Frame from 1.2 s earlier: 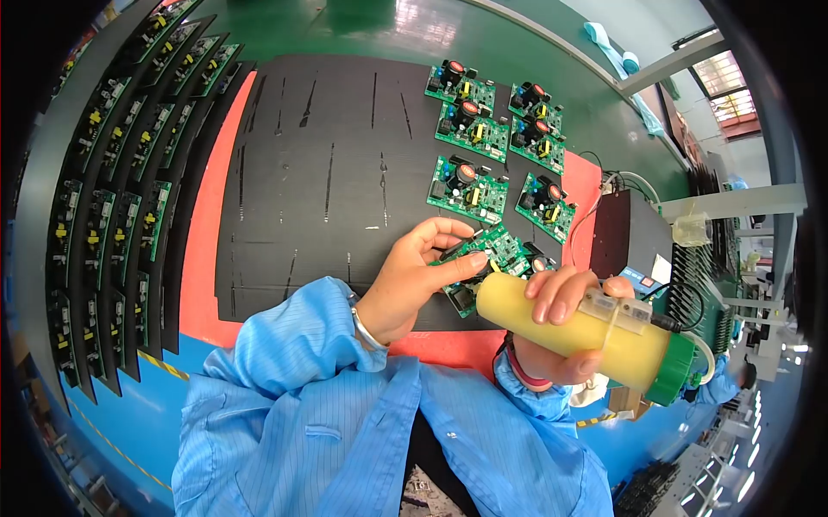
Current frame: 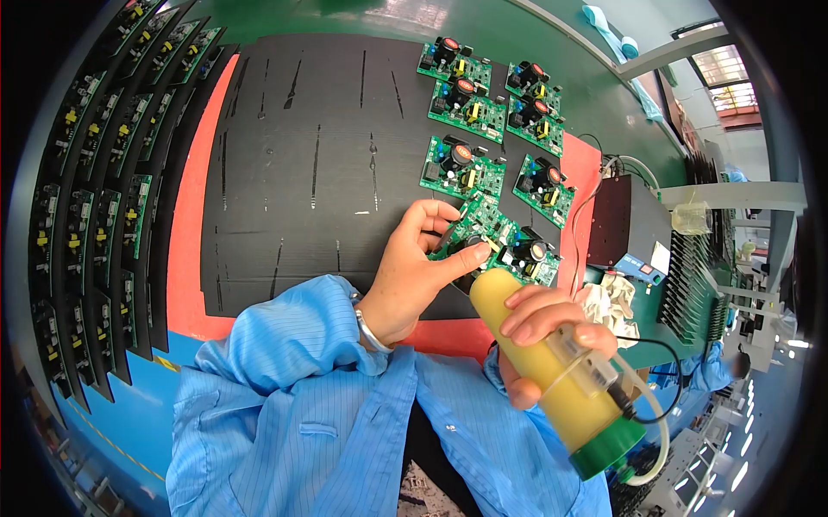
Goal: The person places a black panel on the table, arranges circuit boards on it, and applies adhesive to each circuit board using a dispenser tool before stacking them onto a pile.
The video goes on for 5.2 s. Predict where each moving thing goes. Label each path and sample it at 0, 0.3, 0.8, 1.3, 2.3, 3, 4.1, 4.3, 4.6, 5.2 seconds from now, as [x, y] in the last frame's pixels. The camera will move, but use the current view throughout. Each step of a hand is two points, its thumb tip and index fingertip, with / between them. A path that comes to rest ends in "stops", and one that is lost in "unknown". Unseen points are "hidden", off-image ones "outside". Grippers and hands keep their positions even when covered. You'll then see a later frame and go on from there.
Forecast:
yellow adhesive dispenser with green cap: [554, 371] [573, 361] [572, 363] [595, 358] [610, 315] [618, 308] [611, 313] [611, 312] [614, 317] [619, 326]
green circuit board: [471, 238] [471, 237] [472, 238] [474, 243] [468, 268] [466, 275] [463, 268] [463, 267] [463, 267] [465, 252]
left hand: [487, 250]/[462, 216] [484, 250]/[461, 215] [485, 253]/[462, 218] [477, 257]/[460, 213] [476, 271]/[468, 220] [476, 277]/[473, 230] unknown
right hand: [502, 394]/[597, 331] [548, 406]/[619, 320] [556, 406]/[620, 321] [591, 409]/[653, 320] [613, 353]/[632, 264] [643, 338]/[645, 257] [629, 331]/[624, 260] [626, 327]/[623, 261] unknown

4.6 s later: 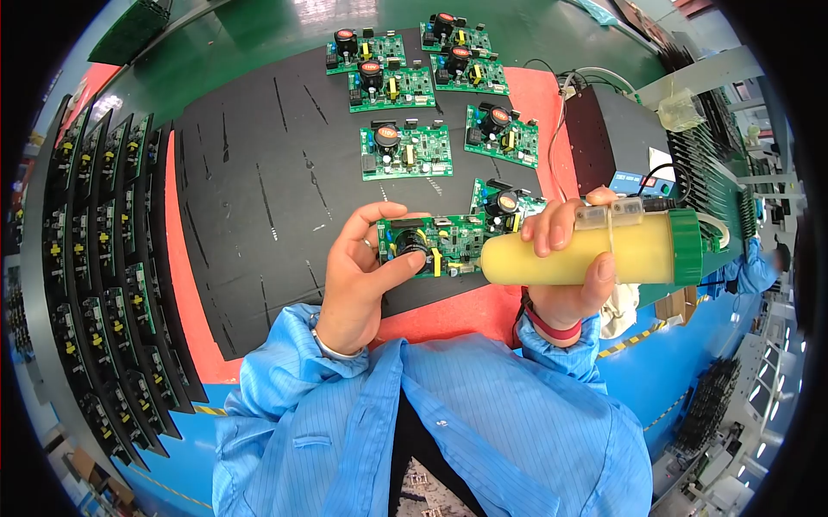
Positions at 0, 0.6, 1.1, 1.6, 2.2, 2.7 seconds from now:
yellow adhesive dispenser with green cap: [595, 256] [611, 263] [623, 266] [611, 249] [628, 251] [541, 278]
green circuit board: [432, 246] [423, 231] hidden hidden hidden hidden
left hand: [421, 257]/[405, 210] [396, 230]/[380, 193] unknown

